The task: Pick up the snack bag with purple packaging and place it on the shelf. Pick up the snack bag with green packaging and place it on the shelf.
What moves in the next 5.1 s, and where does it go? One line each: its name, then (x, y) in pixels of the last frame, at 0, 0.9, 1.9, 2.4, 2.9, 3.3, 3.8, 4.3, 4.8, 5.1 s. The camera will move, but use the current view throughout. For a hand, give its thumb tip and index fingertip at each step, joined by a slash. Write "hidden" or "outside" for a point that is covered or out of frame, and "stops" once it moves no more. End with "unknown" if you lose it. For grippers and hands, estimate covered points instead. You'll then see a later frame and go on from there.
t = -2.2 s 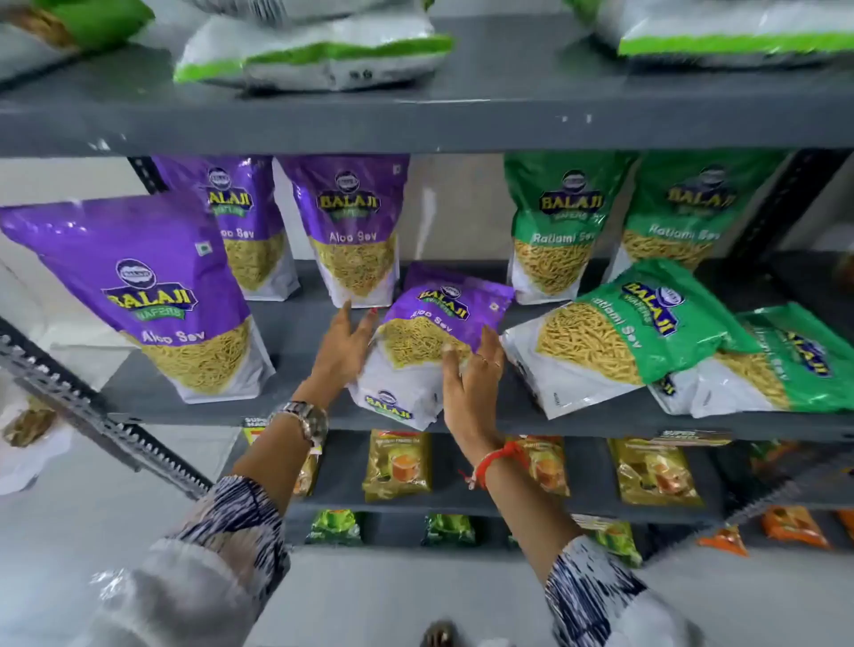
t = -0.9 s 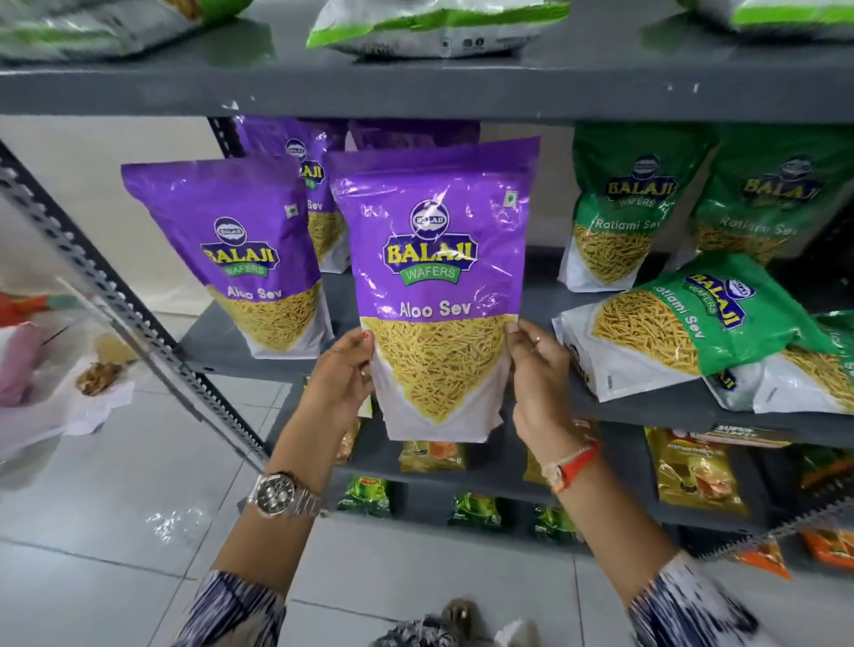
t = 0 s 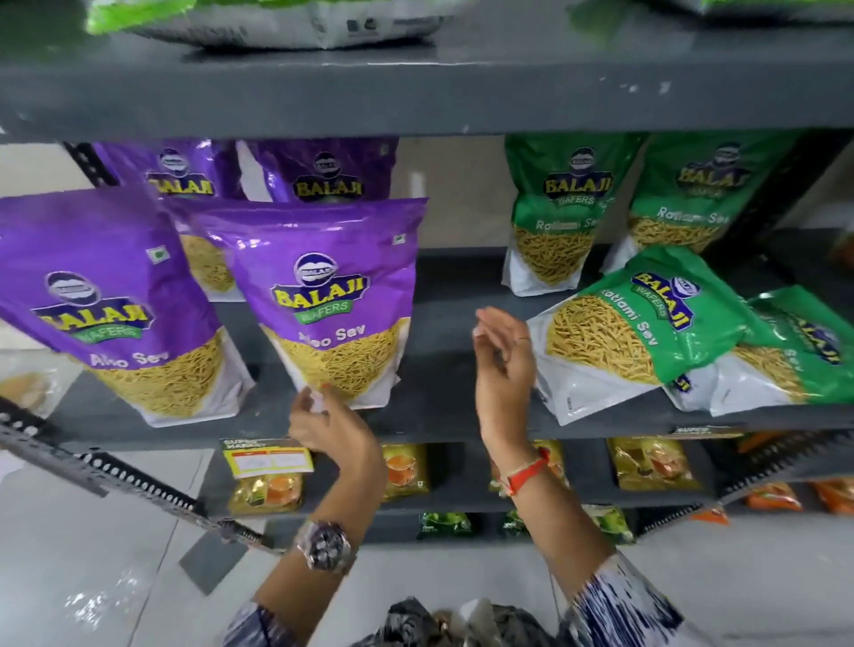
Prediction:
green Ratlami Sev snack bag: (634, 331) (632, 334) (652, 327) (588, 295) (601, 292) stops
green Ratlami Sev snack bag: (774, 358) (774, 358) (774, 358) (774, 358) (774, 358) (754, 358) (752, 370) (808, 371) (783, 339) (769, 300)
left hand: (327, 389)/(320, 398) (592, 298)/(591, 299) (560, 356)/(556, 343) (518, 323)/(515, 313) (679, 353)/(674, 344) (729, 310)/(705, 307) (711, 345)/(701, 348) (724, 392)/(748, 400) (703, 371)/(724, 367) (685, 329)/(706, 324)
right hand: (479, 329)/(484, 313) (672, 360)/(661, 349) (725, 342)/(702, 334) (651, 301)/(634, 297) (813, 370)/(836, 369) (805, 391)/(785, 397) (831, 405)/(831, 408) outside outside outside/(850, 303)

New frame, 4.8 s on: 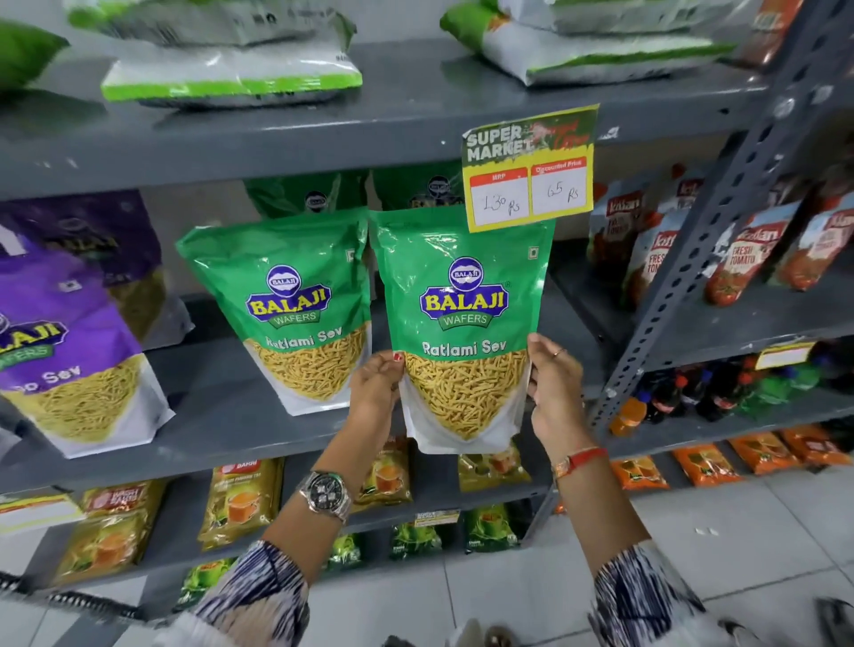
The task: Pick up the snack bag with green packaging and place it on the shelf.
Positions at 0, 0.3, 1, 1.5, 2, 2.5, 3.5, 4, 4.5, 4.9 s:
green Ratlami Sev snack bag: (463, 327) (459, 295) stops
left hand: (400, 362)/(404, 357) (402, 329)/(403, 323) (415, 329)/(420, 315) (398, 342)/(397, 335) (239, 359)/(225, 349) (271, 348)/(272, 332) (359, 390)/(368, 375) (408, 338)/(404, 318) (406, 347)/(400, 326) (374, 388)/(374, 370)
right hand: (526, 337)/(520, 331) (518, 296)/(509, 292) (506, 300)/(490, 300) (508, 315)/(502, 313) (348, 375)/(372, 348) (331, 346)/(368, 333) (493, 350)/(499, 339) (491, 319)/(492, 308) (491, 323)/(487, 314) (491, 336)/(500, 331)

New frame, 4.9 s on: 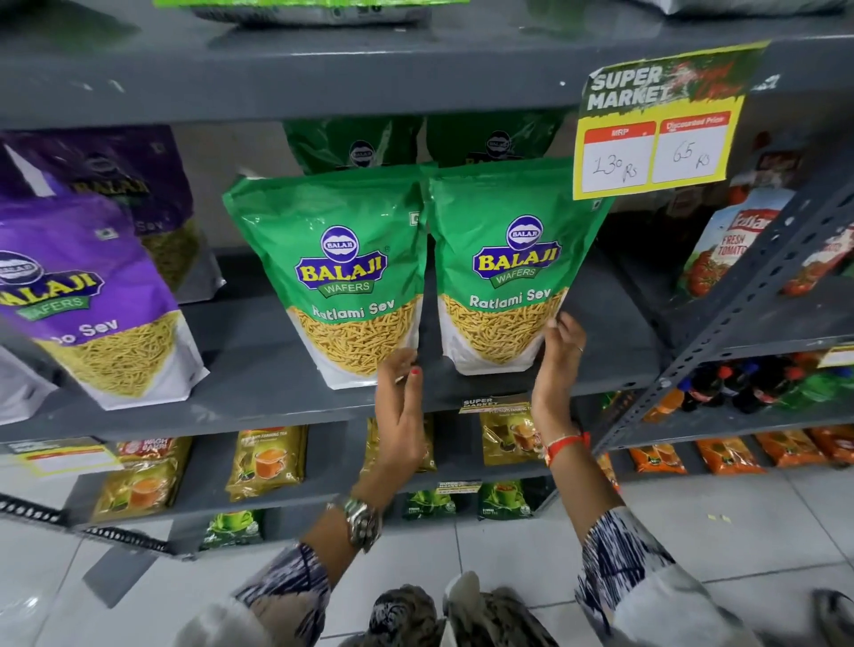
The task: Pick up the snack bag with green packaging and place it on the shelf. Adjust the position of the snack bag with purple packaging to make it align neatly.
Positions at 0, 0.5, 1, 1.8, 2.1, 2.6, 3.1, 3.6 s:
purple Aloo Sev snack bag: (83, 307) (83, 307) (83, 307) (103, 301) (105, 304) (102, 301) (98, 298) (85, 305)
green Ratlami Sev snack bag: (344, 280) (345, 281) (364, 279) stops
green Ratlami Sev snack bag: (511, 269) (511, 269) (522, 293) stops
left hand: (418, 370)/(417, 350) (313, 319)/(285, 298) (220, 385)/(212, 364) (41, 359)/(80, 344) (38, 364)/(72, 348) outside outside outside
right hand: (544, 322)/(551, 316) (537, 306)/(547, 295) (408, 393)/(418, 374) (148, 347)/(176, 328) (147, 347)/(175, 325) (145, 351)/(174, 330) (133, 347)/(165, 327) (121, 351)/(153, 330)

